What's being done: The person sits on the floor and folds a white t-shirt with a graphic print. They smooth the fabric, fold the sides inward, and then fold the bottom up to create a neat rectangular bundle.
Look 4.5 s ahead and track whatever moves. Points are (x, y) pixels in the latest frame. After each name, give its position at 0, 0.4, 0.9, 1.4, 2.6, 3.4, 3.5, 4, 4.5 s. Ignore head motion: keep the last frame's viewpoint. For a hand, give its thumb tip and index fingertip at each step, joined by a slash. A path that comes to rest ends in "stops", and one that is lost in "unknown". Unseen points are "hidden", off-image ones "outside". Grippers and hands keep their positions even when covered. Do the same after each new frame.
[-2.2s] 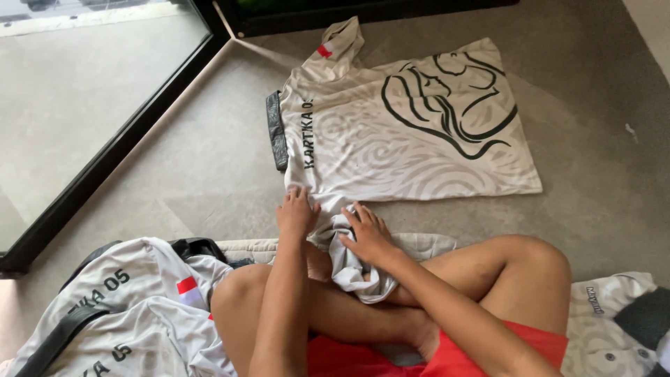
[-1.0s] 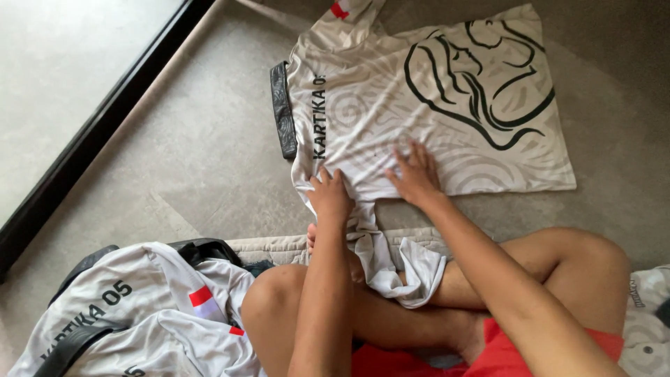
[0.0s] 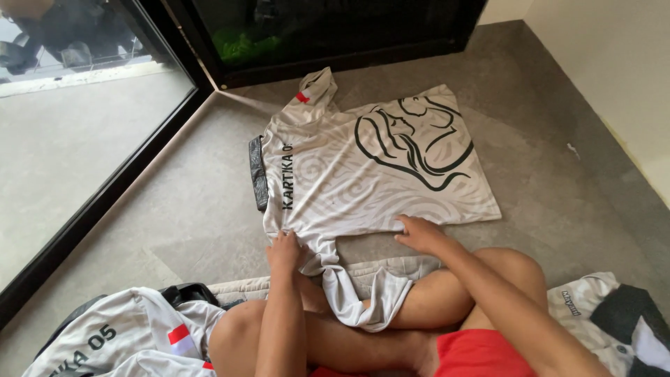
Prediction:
left hand: (307, 246)/(295, 237) (303, 245)/(293, 237) (304, 242)/(294, 236) (300, 238)/(297, 240) (295, 231)/(295, 233) (305, 235)/(297, 240) (305, 235)/(296, 240) (288, 217)/(287, 231) (281, 244)/(280, 243)
right hand: (395, 238)/(393, 219) (355, 328)/(346, 298) (347, 319)/(334, 305) (343, 300)/(327, 274) (325, 281)/(329, 251) (336, 265)/(338, 254) (343, 286)/(345, 274) (332, 173)/(345, 158) (321, 234)/(331, 224)

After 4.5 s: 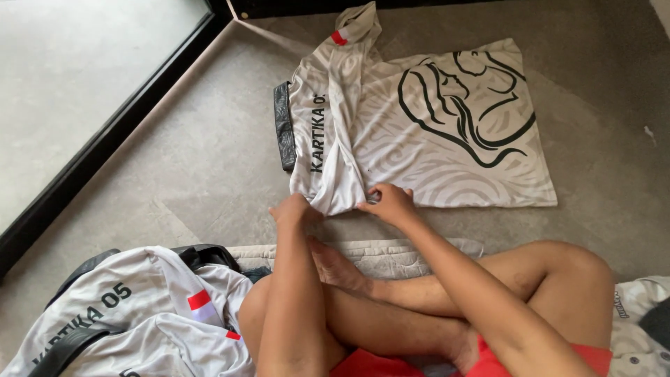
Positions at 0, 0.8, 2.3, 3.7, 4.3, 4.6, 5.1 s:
left hand: (312, 213)/(309, 211) (316, 212)/(312, 210) (357, 181)/(348, 175) (362, 182)/(337, 170) (389, 212)/(384, 199) (389, 225)/(395, 210) (382, 220)/(378, 216)
right hand: (358, 206)/(368, 196) (369, 206)/(376, 201) (344, 122)/(352, 112) (395, 79)/(390, 84) (520, 192)/(529, 176) (541, 197)/(550, 192) (549, 192)/(554, 193)

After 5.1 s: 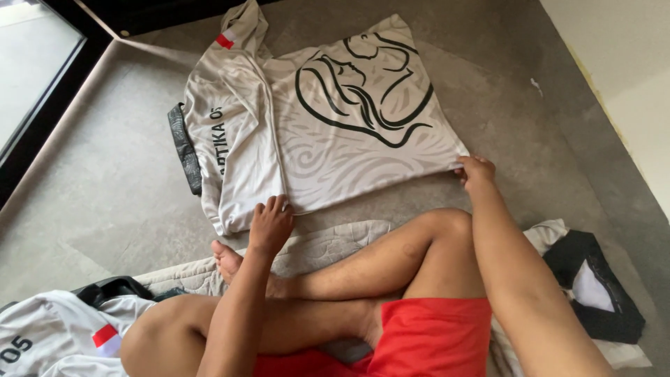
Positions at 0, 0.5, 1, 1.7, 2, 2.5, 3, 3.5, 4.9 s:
white graphic t-shirt with dark collar: (312, 128) (314, 129) (317, 129) (306, 133) (314, 132) (304, 133) (301, 128) (290, 125) (314, 129)
left hand: (291, 218)/(287, 214) (230, 204)/(223, 204) (227, 223)/(218, 228) (227, 242)/(218, 241) (231, 237)/(224, 234) (227, 219)/(212, 215) (259, 201)/(255, 198) (256, 188)/(260, 186) (270, 193)/(264, 178)
right hand: (456, 159)/(463, 159) (374, 160)/(378, 145) (304, 222)/(302, 216) (289, 222)/(297, 213) (300, 216)/(304, 213) (282, 227)/(279, 206) (272, 162)/(276, 141) (232, 106)/(229, 101) (362, 155)/(372, 148)

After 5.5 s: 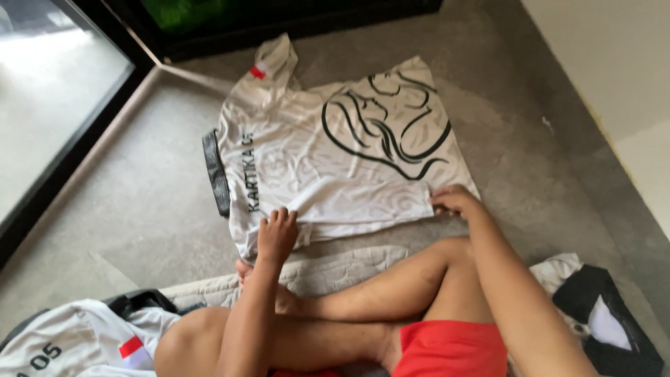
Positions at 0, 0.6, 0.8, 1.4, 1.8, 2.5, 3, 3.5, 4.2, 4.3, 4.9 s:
white graphic t-shirt with dark collar: (337, 155) (338, 159) (338, 161) (338, 159) (335, 160) (336, 160) (336, 160) (336, 167) (333, 175) (336, 177) (338, 180)
left hand: (292, 228)/(292, 217) (295, 234)/(294, 226) (304, 241)/(296, 227) (309, 247)/(300, 231) (313, 249)/(304, 236) (307, 247)/(308, 235) (304, 248)/(306, 234) (301, 246)/(299, 234) (317, 256)/(305, 245) (320, 256)/(309, 243) (337, 254)/(325, 239)
right hand: (430, 202)/(434, 197) (451, 185)/(456, 182) (449, 199)/(455, 195) (452, 198)/(457, 191) (456, 189)/(462, 184) (442, 199)/(445, 195) (421, 220)/(422, 212) (422, 232)/(423, 223) (410, 228)/(417, 222) (409, 230)/(415, 224) (397, 240)/(407, 232)

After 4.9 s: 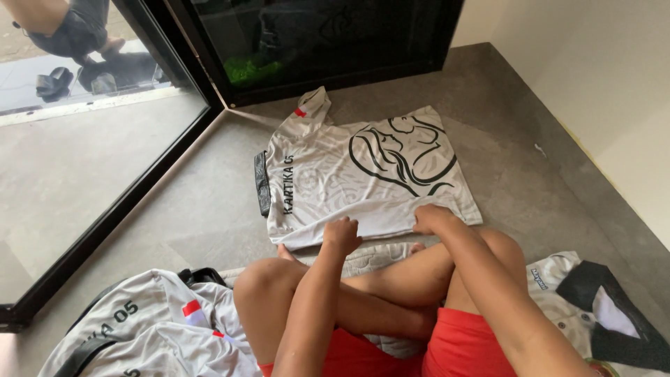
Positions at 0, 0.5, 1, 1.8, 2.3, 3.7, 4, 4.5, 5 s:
left hand: (361, 240)/(352, 230) (354, 242)/(348, 230) (353, 241)/(349, 230) (353, 244)/(350, 237) (351, 242)/(351, 235) (347, 243)/(341, 231) (336, 243)/(336, 233) (330, 245)/(328, 234) (329, 241)/(326, 231)
right hand: (412, 228)/(420, 225) (416, 230)/(423, 225) (419, 229)/(422, 223) (461, 215)/(465, 219) (461, 220)/(468, 215) (437, 216)/(436, 222) (437, 216)/(437, 222) (437, 213)/(436, 219) (443, 215)/(442, 220)

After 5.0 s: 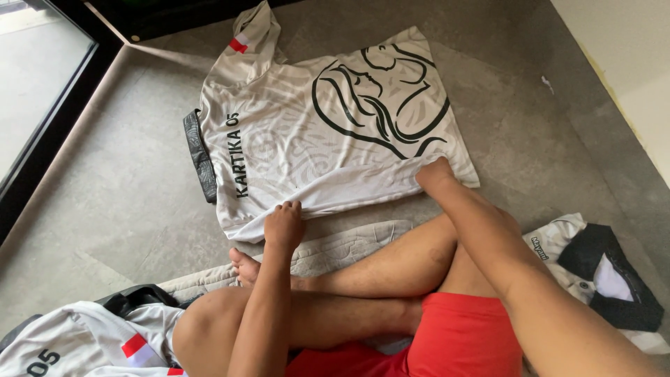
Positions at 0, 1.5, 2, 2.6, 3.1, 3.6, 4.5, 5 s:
white graphic t-shirt with dark collar: (329, 138) (332, 125) (328, 126) (334, 129) (334, 128) (332, 125) (333, 137) (335, 144)
left hand: (299, 226)/(295, 213) (281, 168)/(276, 164) (261, 175)/(251, 164) (238, 212)/(239, 215) (234, 202)/(227, 198) (288, 204)/(288, 194) (294, 238)/(289, 214) (314, 233)/(304, 230)
right hand: (433, 178)/(431, 184) (425, 134)/(425, 130) (367, 184)/(364, 169) (404, 174)/(396, 164) (413, 168)/(412, 151) (463, 150)/(473, 152) (406, 173)/(413, 159) (394, 210)/(398, 207)

